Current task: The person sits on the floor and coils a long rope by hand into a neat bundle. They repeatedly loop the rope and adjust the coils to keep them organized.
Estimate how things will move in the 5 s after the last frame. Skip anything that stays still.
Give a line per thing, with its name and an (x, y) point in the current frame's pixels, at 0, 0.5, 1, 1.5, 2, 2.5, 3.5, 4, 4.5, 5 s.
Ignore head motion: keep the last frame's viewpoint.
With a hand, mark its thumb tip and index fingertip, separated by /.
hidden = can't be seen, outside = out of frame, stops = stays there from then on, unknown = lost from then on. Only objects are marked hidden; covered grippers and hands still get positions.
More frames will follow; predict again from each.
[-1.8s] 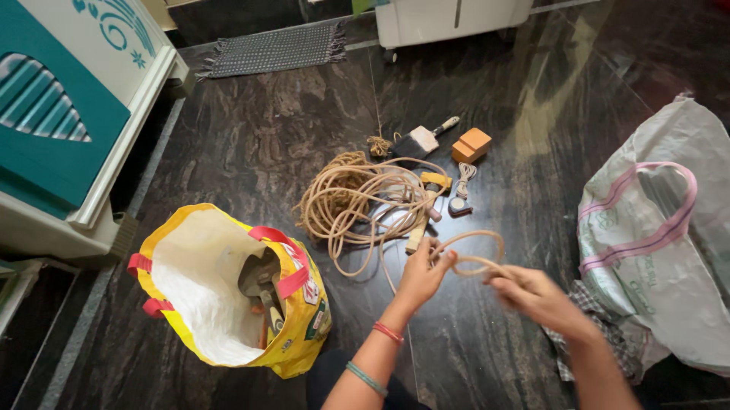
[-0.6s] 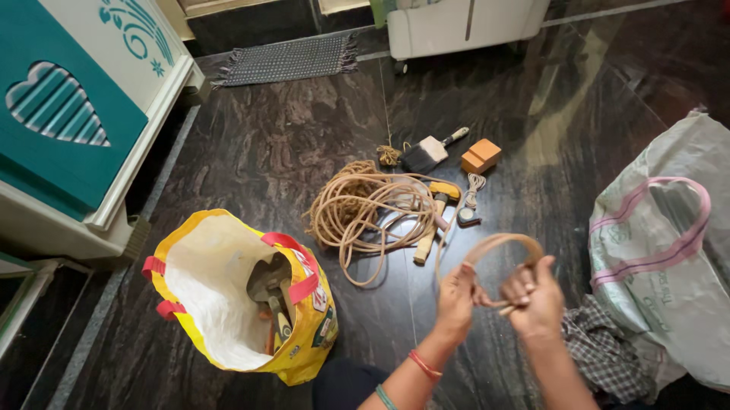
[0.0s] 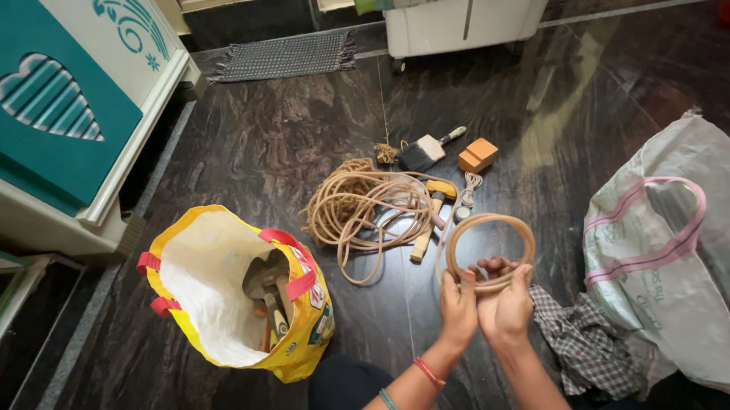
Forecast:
left hand: (468, 270)/(468, 273) (474, 257)/(465, 263) (462, 248)/(446, 221) (478, 257)/(466, 261) (472, 270)/(470, 257) (483, 272)/(473, 271) (503, 272)/(486, 262) (460, 290)/(439, 290) (455, 294)/(443, 288) (465, 256)/(455, 249)
right hand: (526, 268)/(506, 265) (474, 293)/(483, 255) (466, 288)/(460, 264) (524, 244)/(519, 234) (490, 279)/(497, 242) (543, 242)/(529, 251) (537, 256)/(514, 262) (600, 244)/(584, 257) (684, 246)/(656, 258) (500, 275)/(481, 294)

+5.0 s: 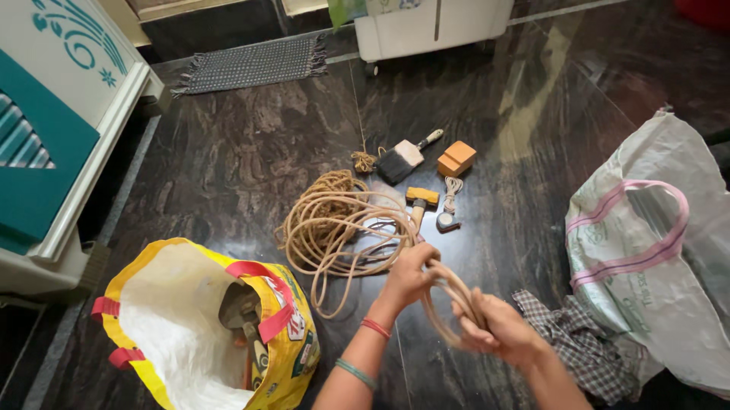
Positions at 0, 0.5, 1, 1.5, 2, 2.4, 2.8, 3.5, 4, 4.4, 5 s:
long smooth beige rope: (365, 241) (355, 268) (359, 276) (470, 269) (486, 273) (478, 277) (465, 270) (453, 310) (480, 244) (552, 230) (493, 272)
left hand: (445, 271)/(435, 262) (448, 313)/(431, 308) (436, 278)/(420, 272) (455, 289)/(443, 294) (458, 286)/(442, 281) (469, 283)/(457, 274) (456, 261)/(439, 254) (462, 255)/(457, 250) (454, 322)/(432, 275) (419, 264)/(419, 264) (403, 318)/(388, 315)
right hand: (482, 288)/(464, 309) (592, 239)/(553, 250) (473, 288)/(460, 315) (703, 236)/(664, 251) (482, 273)/(478, 282) (474, 273)/(473, 287) (475, 281)/(470, 296) (497, 259)/(485, 271) (567, 224)/(551, 234) (650, 217)/(631, 234) (522, 254)/(517, 263)

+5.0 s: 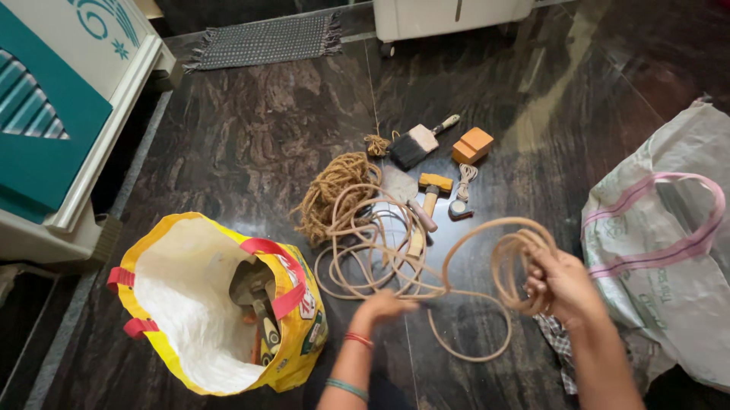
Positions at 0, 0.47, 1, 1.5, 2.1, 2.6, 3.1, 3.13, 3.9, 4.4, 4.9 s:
long smooth beige rope: (502, 262) (477, 282) (546, 232) (535, 254) (469, 266) (457, 301) (590, 216) (602, 216) (481, 287) (510, 263) (538, 249)
left hand: (407, 303)/(392, 299) (455, 238)/(445, 244) (455, 291)/(445, 301) (495, 321)/(480, 317) (477, 298)/(474, 286) (451, 283)/(432, 264) (415, 310)/(405, 284) (404, 305)/(397, 281) (471, 259)/(474, 268) (476, 275)/(477, 288) (477, 330)/(484, 321)
right hand: (535, 245)/(529, 254) (547, 272)/(526, 285) (690, 238)/(653, 240) (560, 231)/(560, 227) (476, 275)/(463, 268) (516, 268)/(489, 292) outside/(713, 229) outside/(729, 227) (555, 268)/(544, 285) (645, 273)/(614, 284) (573, 231)/(561, 237)

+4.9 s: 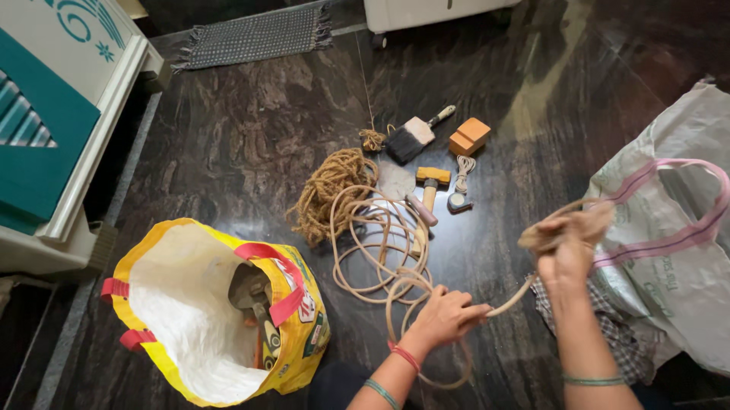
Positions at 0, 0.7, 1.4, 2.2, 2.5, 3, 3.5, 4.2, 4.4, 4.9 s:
long smooth beige rope: (538, 237) (472, 277) (555, 234) (487, 275) (513, 266) (468, 284) (540, 231) (468, 285) (466, 280) (508, 267)
left hand: (480, 321)/(486, 311) (480, 287)/(465, 252) (411, 270)/(397, 248) (463, 235)/(459, 233) (465, 262)/(465, 258) (470, 258)/(463, 260) (444, 288)/(440, 283) (452, 288)/(449, 282) (457, 283)/(452, 270) (421, 256)/(430, 236)
right hand: (573, 217)/(561, 224) (488, 280)/(473, 277) (659, 225)/(657, 237) (572, 273)/(560, 267) (628, 249)/(611, 250) (576, 280)/(551, 273) (626, 227)/(613, 226) (466, 284)/(455, 269) (472, 298)/(460, 281) (561, 265)/(547, 261)

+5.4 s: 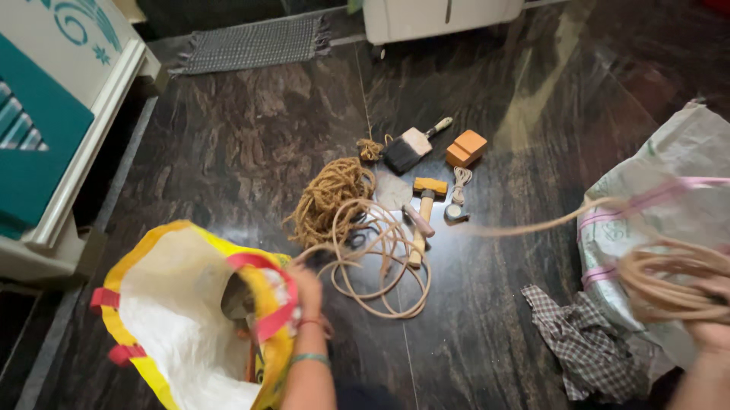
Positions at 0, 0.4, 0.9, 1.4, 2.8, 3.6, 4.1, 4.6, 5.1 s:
long smooth beige rope: (641, 276) (511, 279) (481, 313) (575, 252) (478, 311) (589, 235) (552, 247) (606, 263) (541, 295)
left hand: (304, 260)/(306, 253) (444, 263)/(422, 223) (474, 224)/(477, 195) (464, 301)/(460, 289) (465, 275)/(474, 286) (462, 294)/(458, 287) (427, 287)/(427, 285) (419, 241)/(425, 225) (436, 259)/(435, 254)
right hand: outside/(717, 269) (564, 270)/(550, 264) (538, 359)/(517, 343) (708, 273)/(690, 272) (563, 302)/(527, 296) (671, 230)/(657, 219) (568, 236)/(569, 236) (654, 239)/(652, 248) (540, 266)/(544, 271)

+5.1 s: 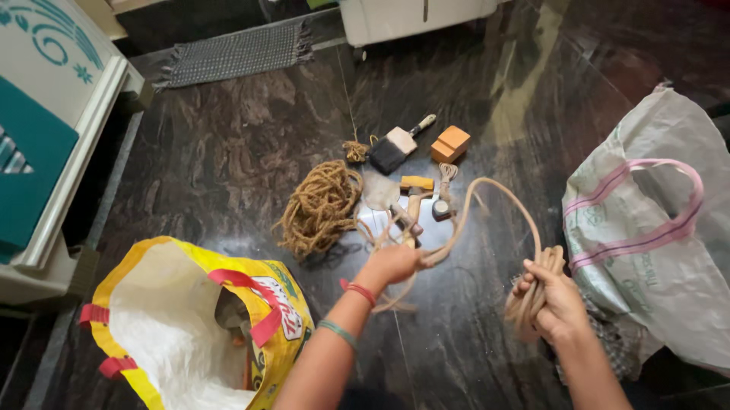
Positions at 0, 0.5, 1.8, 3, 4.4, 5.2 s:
long smooth beige rope: (530, 290) (506, 293) (461, 310) (556, 241) (588, 253) (509, 277)
left hand: (426, 260)/(424, 255) (416, 223)/(424, 215) (399, 169)/(397, 155) (459, 312)/(459, 306) (341, 265)/(345, 260) (470, 276)/(453, 256)
right hand: (529, 261)/(533, 266) (501, 275)/(504, 277) (472, 353)/(466, 342) (533, 235)/(541, 228) (677, 248)/(665, 249) (607, 284)/(572, 266)

